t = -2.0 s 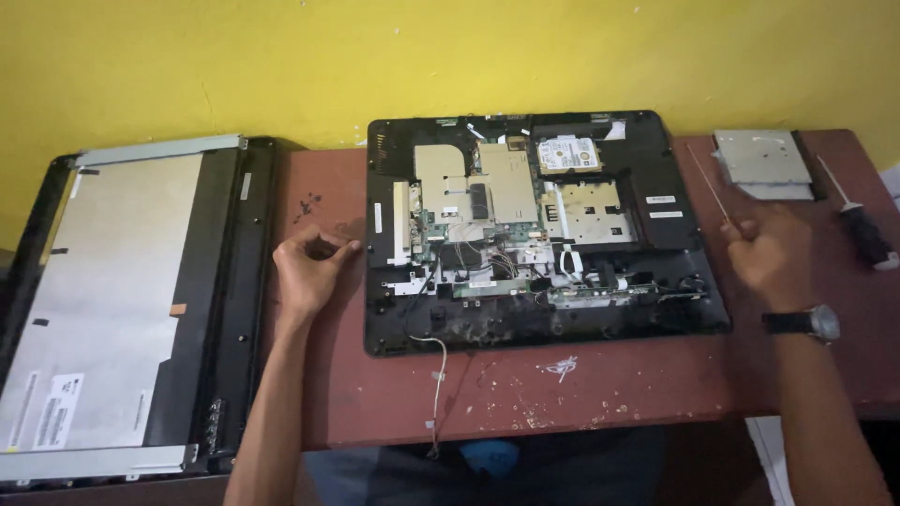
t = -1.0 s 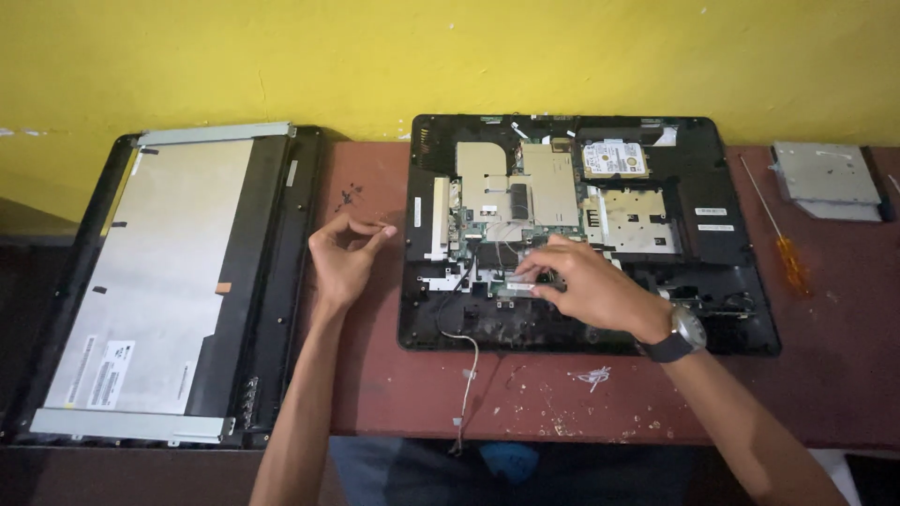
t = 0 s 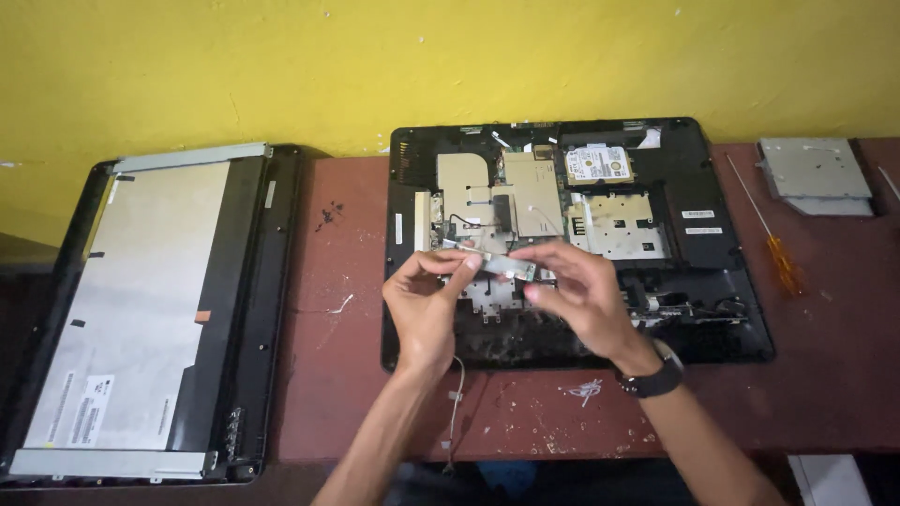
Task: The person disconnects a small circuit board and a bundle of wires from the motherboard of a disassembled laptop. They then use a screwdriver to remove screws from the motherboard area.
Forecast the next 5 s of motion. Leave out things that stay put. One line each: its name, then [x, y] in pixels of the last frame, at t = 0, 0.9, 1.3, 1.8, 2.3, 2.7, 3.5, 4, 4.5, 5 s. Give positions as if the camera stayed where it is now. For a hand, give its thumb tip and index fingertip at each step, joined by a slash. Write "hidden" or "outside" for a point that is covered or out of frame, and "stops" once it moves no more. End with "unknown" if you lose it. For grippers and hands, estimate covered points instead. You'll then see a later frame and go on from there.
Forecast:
small narrow circuit board: [495, 263] [505, 273] [517, 262] [519, 317] [502, 338] [492, 326] [463, 302] [317, 262] [309, 287] [317, 268]
bundle of thin wires: [529, 236] [529, 261] [499, 298] [486, 255] [484, 261] [490, 255] [474, 272] stops
left hand: [486, 259]/[467, 267] [491, 258]/[474, 272] [504, 250]/[482, 269] [526, 309]/[502, 312] [510, 329]/[491, 331] [500, 317]/[480, 329] [468, 291]/[444, 304] [301, 319]/[284, 324] [302, 326]/[296, 325] [328, 278]/[328, 273]
right hand: [520, 293]/[511, 260] [508, 290]/[516, 304] [492, 315]/[493, 321] [521, 267]/[497, 245] [494, 285]/[508, 290] [514, 253]/[514, 258] [468, 323]/[462, 304] [335, 259]/[330, 255] [333, 262]/[319, 273] [415, 256]/[408, 257]

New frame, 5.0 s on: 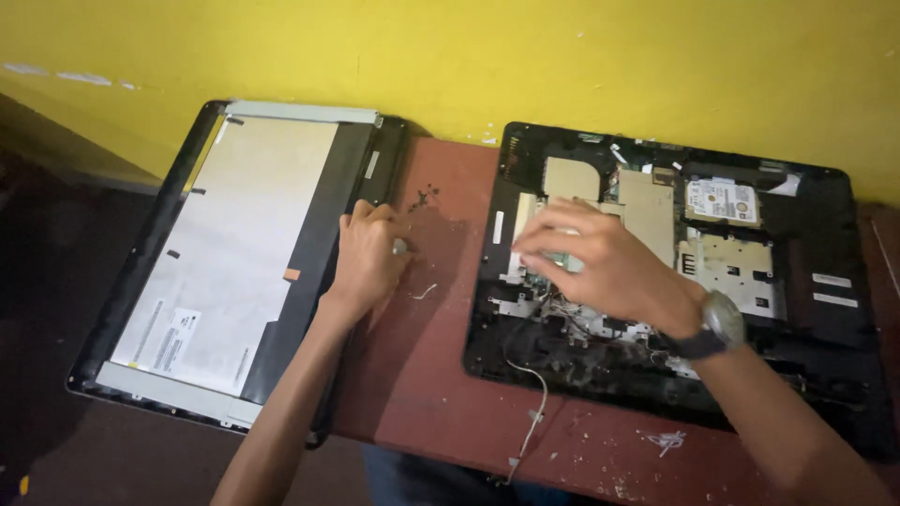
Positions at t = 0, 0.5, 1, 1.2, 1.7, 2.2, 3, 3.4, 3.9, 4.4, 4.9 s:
small narrow circuit board: [401, 246] [391, 250] [393, 250] [382, 233] stops
bundle of thin wires: [558, 298] [558, 298] [558, 298] [558, 298] [558, 298] [558, 298] [600, 334] [572, 354] [569, 352] [573, 350] [633, 335]
left hand: [408, 258]/[410, 254] [408, 255]/[409, 248] [398, 234]/[404, 230] [416, 257]/[430, 249] [566, 416]/[560, 386] [544, 396]/[554, 389] [569, 387]/[587, 373] [537, 302]/[525, 300] [539, 306]/[530, 312] [528, 303]/[521, 306] [562, 401]/[547, 387]
right hand: [525, 261]/[517, 260] [623, 318]/[616, 306] [738, 342]/[731, 338] [772, 346]/[774, 345] [702, 429]/[703, 416] [687, 427]/[689, 419] [650, 338]/[647, 325] [564, 303]/[566, 309] [562, 304]/[553, 295] [567, 306]/[555, 292] [679, 292]/[675, 279]

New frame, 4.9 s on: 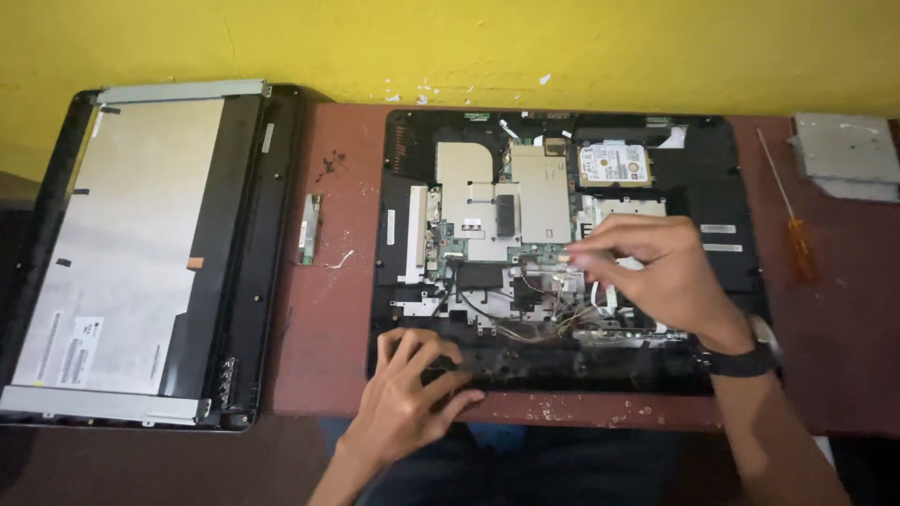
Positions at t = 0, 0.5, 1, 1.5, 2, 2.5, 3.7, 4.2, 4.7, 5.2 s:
bundle of thin wires: [541, 312] [555, 343] [579, 330] [616, 315] [533, 395] [535, 382] [546, 430] [549, 403] [558, 424] [551, 428]
left hand: [482, 391]/[466, 379] [496, 379]/[473, 375] [543, 325]/[550, 330] [520, 340]/[535, 330] [526, 408]/[534, 401] [533, 402]/[548, 388] [547, 471]/[539, 431] [535, 417]/[542, 379] [540, 442]/[559, 411] [528, 423]/[539, 369]
right hand: [572, 264]/[567, 251] [546, 369]/[540, 362] [560, 304]/[544, 304] [673, 269]/[660, 257] [570, 366]/[560, 331] [544, 438]/[539, 427] [553, 446]/[555, 434] [558, 418]/[563, 418] [565, 437]/[566, 428] [561, 450]/[563, 444]

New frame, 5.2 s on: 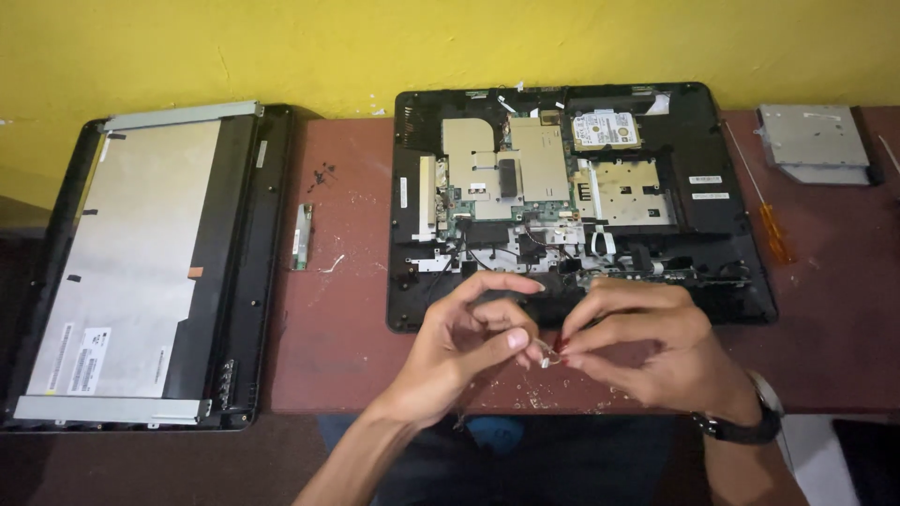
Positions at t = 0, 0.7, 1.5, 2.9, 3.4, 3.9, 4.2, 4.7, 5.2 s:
bundle of thin wires: [553, 353] [557, 317] [545, 322] [540, 343] [540, 354] [560, 396] [546, 368] [541, 296] [540, 370]
left hand: [530, 338]/[538, 293] [516, 332]/[528, 303] [524, 353]/[524, 349] [538, 368]/[544, 326] [524, 365]/[527, 357] [539, 420]/[542, 436] [518, 400]/[525, 407] [434, 317]/[444, 328] [530, 335]/[537, 332]
right hand: [562, 362]/[563, 356] [583, 317]/[575, 303] [558, 338]/[543, 325] [549, 355]/[555, 362] [551, 350]/[562, 351] [585, 390]/[577, 393] [589, 343]/[571, 334] [623, 333]/[597, 310] [617, 464]/[588, 432]

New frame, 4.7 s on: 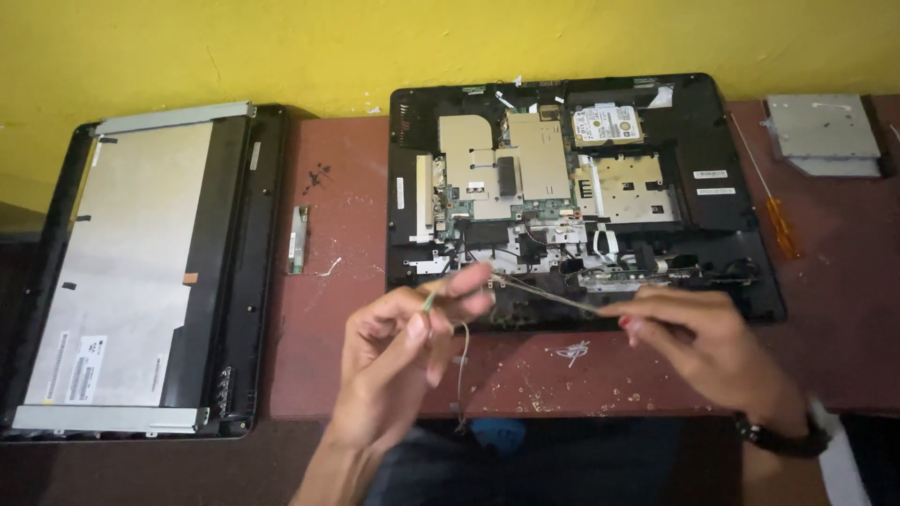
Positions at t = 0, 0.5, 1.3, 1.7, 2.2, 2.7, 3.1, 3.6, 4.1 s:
bundle of thin wires: [541, 295] [542, 370] [543, 343] [534, 337] [561, 335] [548, 349] [548, 354] [567, 333] [561, 331]
left hand: [431, 320]/[441, 331] [531, 335]/[538, 331] [503, 357]/[515, 365] [497, 332]/[509, 345] [517, 343]/[527, 351] [518, 321]/[524, 330] [513, 319]/[520, 326] [527, 324]/[526, 320] [538, 320]/[542, 329]
right hand: [626, 331]/[600, 308] [621, 465]/[591, 434] [564, 330]/[558, 319] [511, 331]/[516, 322] [588, 302]/[597, 286] [578, 361]/[603, 305] [552, 375]/[576, 340] [563, 346]/[581, 341] [562, 359]/[569, 347]

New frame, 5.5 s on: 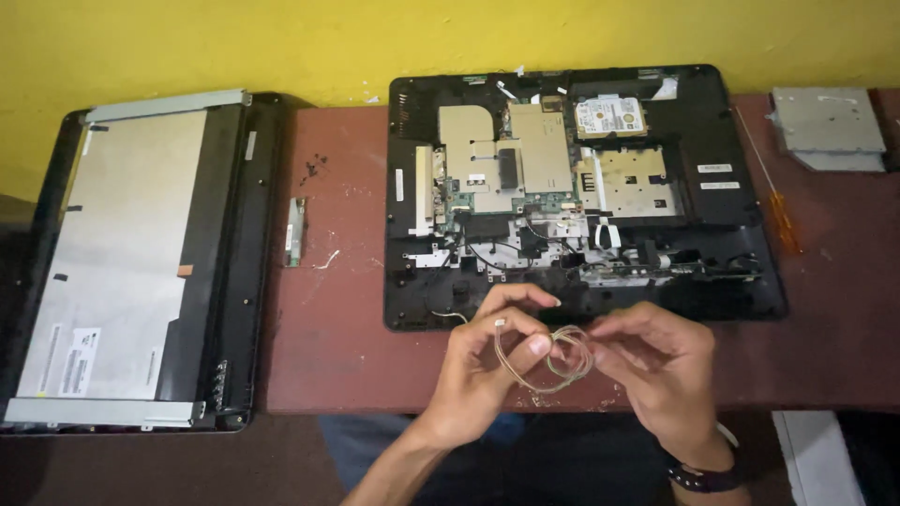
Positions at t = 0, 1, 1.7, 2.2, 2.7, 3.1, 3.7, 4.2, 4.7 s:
orange-handled screwdriver: [769, 183] [769, 183] [769, 183] [769, 183] [769, 183] [769, 183] [769, 183] [759, 171] [816, 102]
bundle of thin wires: [551, 357] [552, 328] [533, 323] [464, 296] [286, 307] [305, 250] stops
open black laptop chassis with motherboard: [570, 191] [570, 191] [570, 191] [570, 191] [570, 191] [570, 191] [599, 194] [579, 186] [579, 186]
left hand: [549, 341]/[557, 349] [524, 318]/[523, 292] [531, 325]/[533, 301] [444, 295]/[453, 298] [265, 304]/[288, 289] [451, 356]/[442, 322] [481, 344]/[479, 321] [630, 123]/[636, 114] [641, 114]/[622, 75]
right hand: [585, 353]/[595, 334] [579, 331]/[589, 319] [543, 333]/[544, 304] [531, 329]/[538, 271] [557, 330]/[555, 296] [697, 307]/[697, 307] [667, 344]/[663, 335] [763, 209]/[776, 184] [845, 139]/[872, 109]

